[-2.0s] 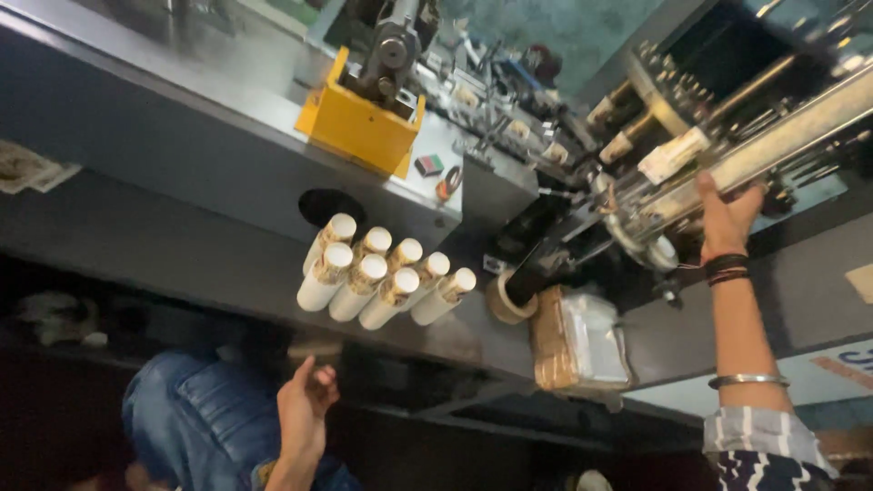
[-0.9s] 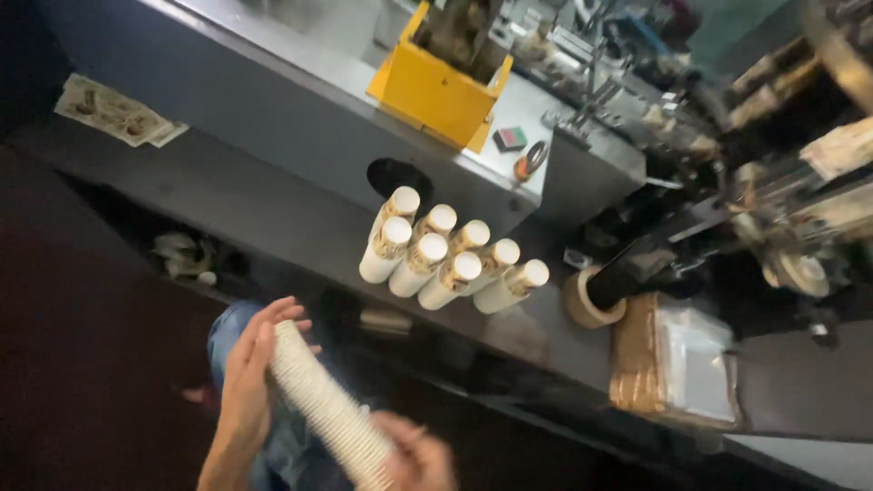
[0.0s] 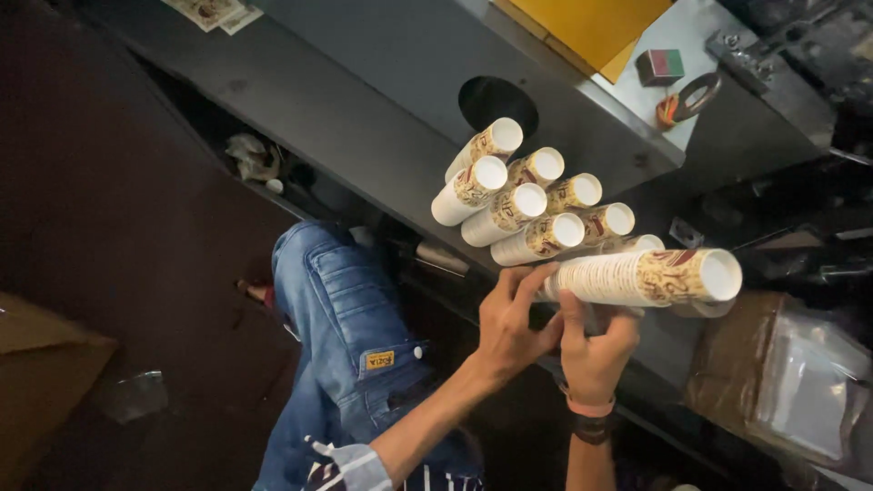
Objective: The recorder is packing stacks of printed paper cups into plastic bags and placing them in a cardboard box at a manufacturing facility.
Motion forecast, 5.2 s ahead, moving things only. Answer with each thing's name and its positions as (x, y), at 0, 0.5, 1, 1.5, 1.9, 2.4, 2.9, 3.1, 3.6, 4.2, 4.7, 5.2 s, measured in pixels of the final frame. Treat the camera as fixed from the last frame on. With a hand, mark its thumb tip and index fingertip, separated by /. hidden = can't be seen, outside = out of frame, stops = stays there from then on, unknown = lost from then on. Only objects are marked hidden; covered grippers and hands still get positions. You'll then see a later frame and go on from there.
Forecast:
stack of printed paper cups: (641, 278) (662, 298) (633, 324) (613, 301) (610, 306) (602, 310) (602, 310) (602, 310) (621, 308) (611, 326) (620, 326) (611, 310)
short stack of printed paper cups: hidden hidden hidden hidden hidden (724, 320) (642, 274) (653, 267) stops
left hand: (563, 311)/(550, 264) (563, 299)/(540, 269) (523, 316)/(511, 289) (500, 337)/(498, 317) (501, 339)/(500, 324) (502, 342)/(501, 327) (503, 348)/(502, 334) (503, 348)/(502, 334) (504, 348)/(504, 332) (502, 350)/(503, 335) stops
right hand: (565, 294)/(589, 283) (576, 284)/(617, 260) (592, 327)/(631, 313) (571, 310)/(609, 302) (599, 314)/(639, 295) (680, 322)/(725, 312) (618, 287)/(639, 275) (646, 306)/(682, 285) (605, 313)/(631, 310) (588, 334)/(618, 335) (591, 331)/(638, 319) (556, 314)/(591, 308)

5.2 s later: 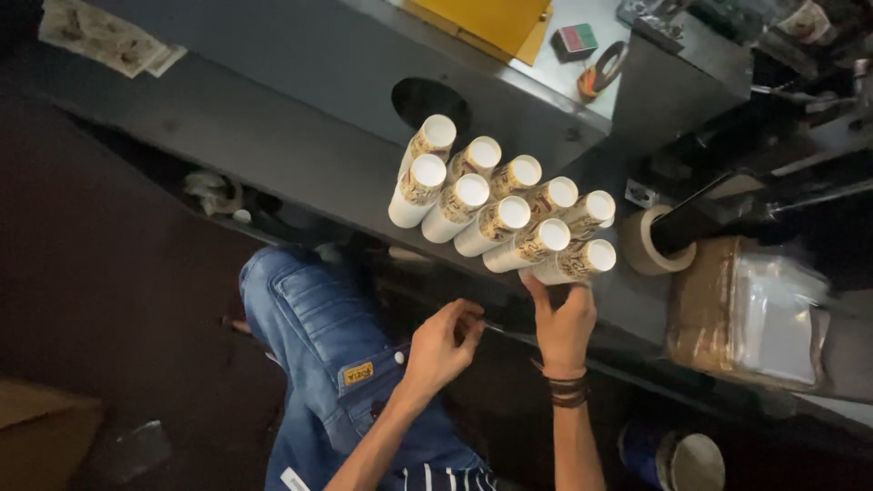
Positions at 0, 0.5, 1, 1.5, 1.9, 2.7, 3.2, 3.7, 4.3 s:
clear plastic bag: hidden (793, 295) (786, 309) (769, 300) (386, 376) (359, 362) (222, 357) (384, 388) (541, 356)
left hand: (480, 326)/(478, 311) (496, 331)/(494, 316) (498, 335)/(497, 319) (509, 350)/(508, 332) (351, 321)/(365, 315) (268, 361)/(283, 364) (372, 359)/(378, 352) (373, 377)/(371, 385) (522, 343)/(520, 347)
right hand: (526, 276)/(560, 265) (771, 318)/(801, 311) (799, 310)/(835, 296) (755, 337)/(728, 347) (423, 399)/(421, 400) (459, 332)/(448, 342) (382, 388)/(368, 371) (427, 360)/(429, 379) (573, 327)/(573, 326)

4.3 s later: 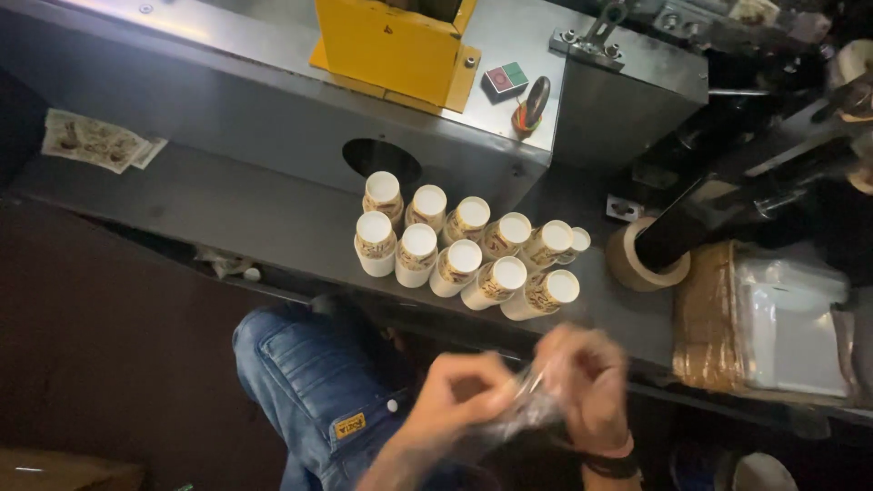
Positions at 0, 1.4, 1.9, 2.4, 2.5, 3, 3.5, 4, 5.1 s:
clear plastic bag: hidden hidden (782, 310) (771, 304) (697, 333) (407, 439) (392, 420) (394, 430) (339, 421)
right hand: (549, 374)/(550, 372) (392, 454)/(391, 420) (807, 245)/(830, 234) (816, 291)/(791, 310) (672, 337)/(665, 354) (408, 400)/(404, 382) (401, 394)/(394, 389) (408, 399)/(407, 394) (394, 398)/(389, 411)

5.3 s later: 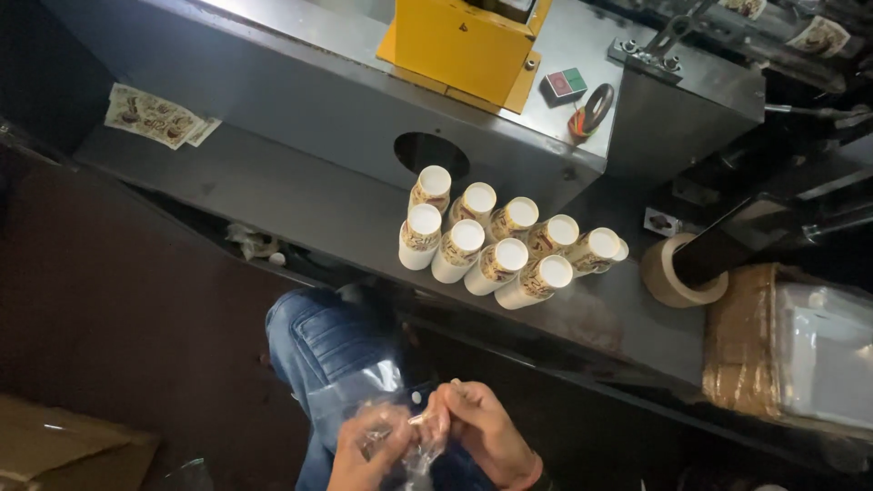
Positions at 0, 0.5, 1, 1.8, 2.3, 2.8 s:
stack of printed paper cups: (536, 281) (536, 281) (536, 295) (371, 459) hidden hidden
clear plastic bag: (379, 412) (447, 466) (489, 318) (350, 438) hidden hidden
left hand: (405, 432)/(411, 430) (454, 478)/(460, 472) (506, 294)/(507, 293) unknown
right hand: (445, 390)/(442, 423) (462, 490)/(462, 470) (565, 272)/(570, 256) (414, 385)/(390, 404) (402, 410)/(386, 411) (373, 446)/(369, 425)

